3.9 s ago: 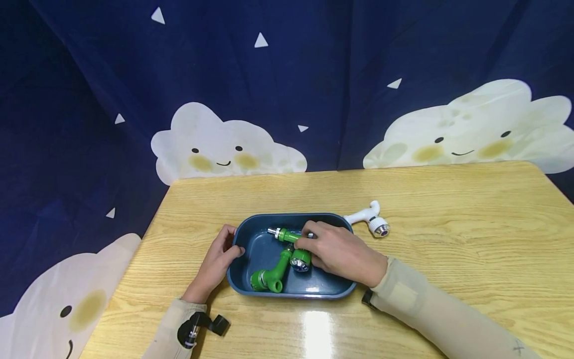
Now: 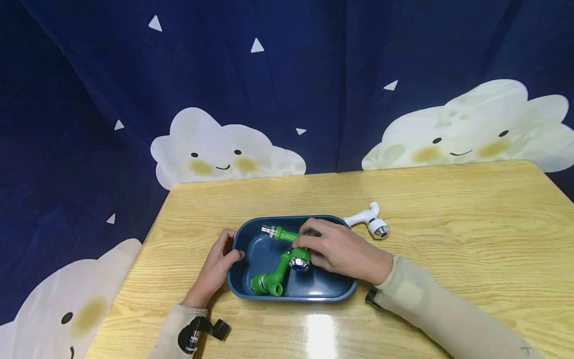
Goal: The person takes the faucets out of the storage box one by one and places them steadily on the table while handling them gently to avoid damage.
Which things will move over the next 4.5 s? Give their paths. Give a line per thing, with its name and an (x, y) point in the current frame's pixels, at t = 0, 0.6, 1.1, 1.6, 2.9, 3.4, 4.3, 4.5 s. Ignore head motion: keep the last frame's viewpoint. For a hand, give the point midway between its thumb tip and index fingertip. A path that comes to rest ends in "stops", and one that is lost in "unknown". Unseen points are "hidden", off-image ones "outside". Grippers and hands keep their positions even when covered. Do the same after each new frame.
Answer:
green faucet with chrome tip: (299, 244) (300, 242) (301, 239) (305, 234) (312, 221) (316, 217) (325, 206) (326, 205)
right hand: (304, 248) (304, 247) (306, 244) (309, 240) (316, 229) (320, 224) (328, 215) (329, 214)

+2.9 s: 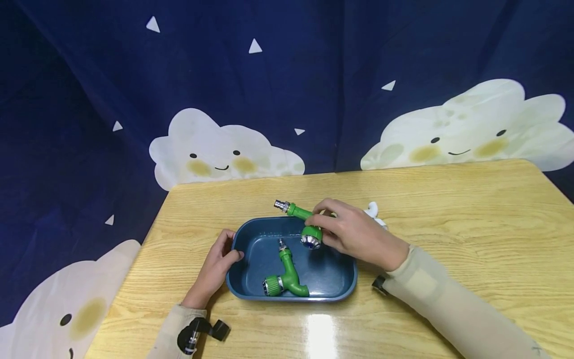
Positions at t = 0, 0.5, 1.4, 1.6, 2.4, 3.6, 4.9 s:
green faucet with chrome tip: (311, 221) (315, 217) (323, 207) (325, 205) (329, 201) (331, 199) (337, 195)
right hand: (315, 229) (319, 224) (326, 215) (328, 214) (332, 211) (334, 209) (341, 204)

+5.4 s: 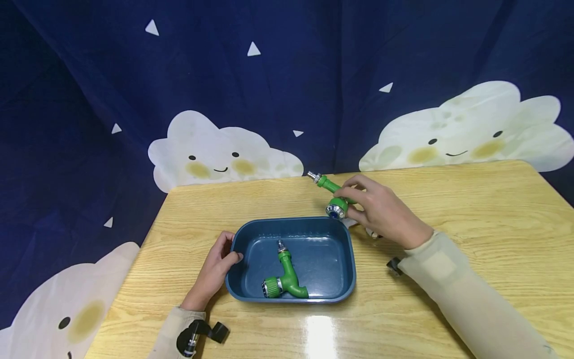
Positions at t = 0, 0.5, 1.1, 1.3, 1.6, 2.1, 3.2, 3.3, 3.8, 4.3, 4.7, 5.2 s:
green faucet with chrome tip: (339, 194) (342, 193) (344, 193) (345, 191) (347, 191) (350, 189) (357, 185) (358, 185) (361, 184) (364, 184) (367, 183) (369, 183)
right hand: (343, 203) (344, 201) (348, 201) (349, 200) (351, 199) (354, 198) (362, 194) (362, 193) (364, 191) (367, 190) stops

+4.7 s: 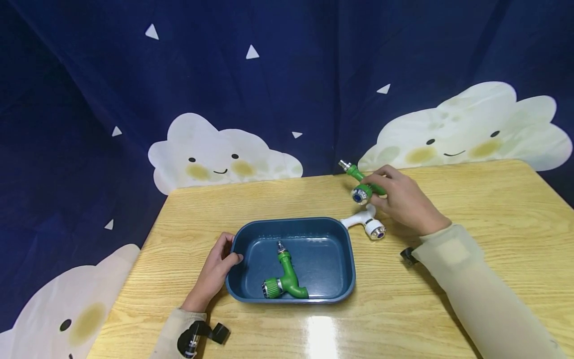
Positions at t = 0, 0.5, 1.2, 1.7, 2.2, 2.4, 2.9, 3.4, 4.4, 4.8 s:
green faucet with chrome tip: (366, 183) (368, 183) (369, 184) (371, 184) (372, 185) (372, 185) (373, 184) (374, 185) (378, 187) (379, 187)
right hand: (369, 190) (371, 190) (372, 191) (374, 191) (375, 191) (375, 191) (377, 191) (378, 192) stops

